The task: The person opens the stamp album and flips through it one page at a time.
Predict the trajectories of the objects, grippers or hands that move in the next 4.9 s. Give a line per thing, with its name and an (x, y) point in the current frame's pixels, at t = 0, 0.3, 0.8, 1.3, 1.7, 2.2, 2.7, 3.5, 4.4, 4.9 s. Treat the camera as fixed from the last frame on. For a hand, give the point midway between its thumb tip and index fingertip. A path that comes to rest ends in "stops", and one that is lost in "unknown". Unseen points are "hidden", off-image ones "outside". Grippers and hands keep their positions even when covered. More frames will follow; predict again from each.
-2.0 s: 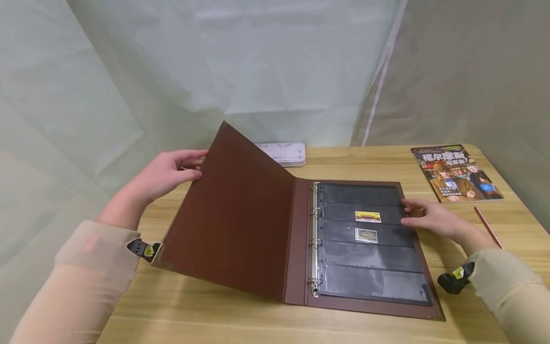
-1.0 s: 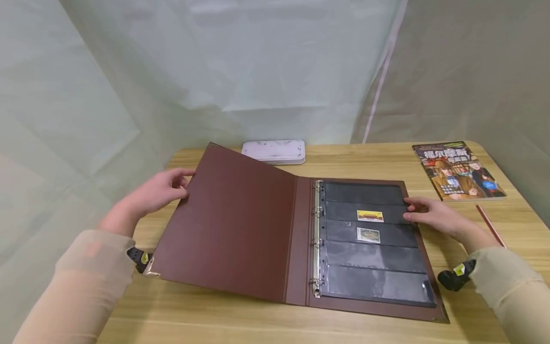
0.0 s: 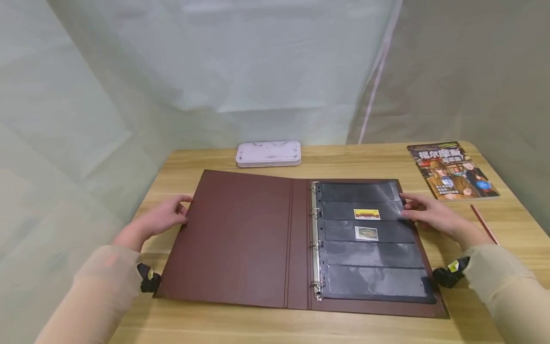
left hand: (180, 211) (184, 215) (187, 219) (187, 218) (188, 219) (187, 219) (190, 217) (210, 206) (238, 186) (261, 174)
right hand: (393, 203) (393, 202) (391, 198) (390, 196) (392, 197) (395, 201) (398, 200) (398, 186) (391, 171) (376, 160)

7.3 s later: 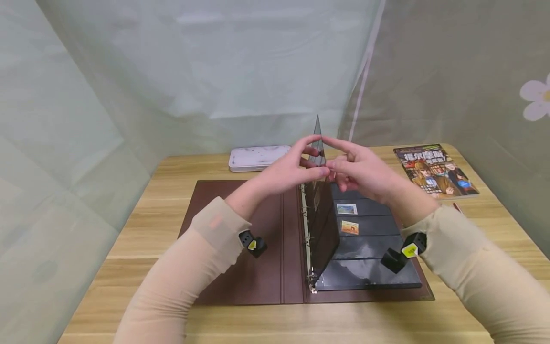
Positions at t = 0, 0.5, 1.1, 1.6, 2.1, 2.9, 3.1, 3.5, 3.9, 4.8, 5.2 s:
left hand: (315, 151) (315, 151) (316, 153) (307, 153) (295, 154) (276, 156) (271, 158) (261, 159) (246, 165) (229, 183) (220, 194)
right hand: (315, 150) (314, 155) (319, 164) (343, 176) (360, 188) (375, 204) (376, 206) stops

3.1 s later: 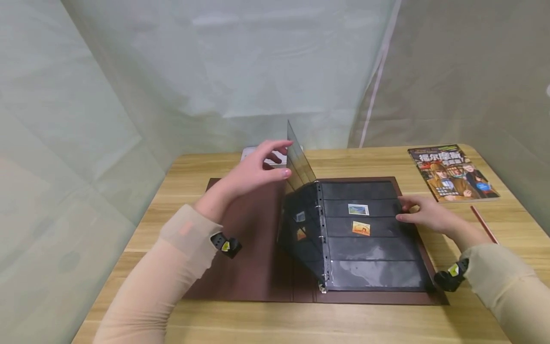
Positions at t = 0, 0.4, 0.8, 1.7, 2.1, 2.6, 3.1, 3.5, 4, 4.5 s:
left hand: (282, 157) (272, 158) (258, 164) (240, 181) (231, 191) (227, 213) (232, 223) stops

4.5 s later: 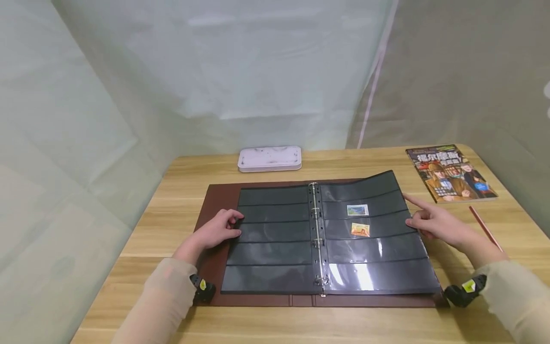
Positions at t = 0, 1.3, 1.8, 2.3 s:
left hand: (232, 226) (233, 218) (238, 212) (244, 204)
right hand: (396, 207) (393, 186) (389, 177) (379, 168)

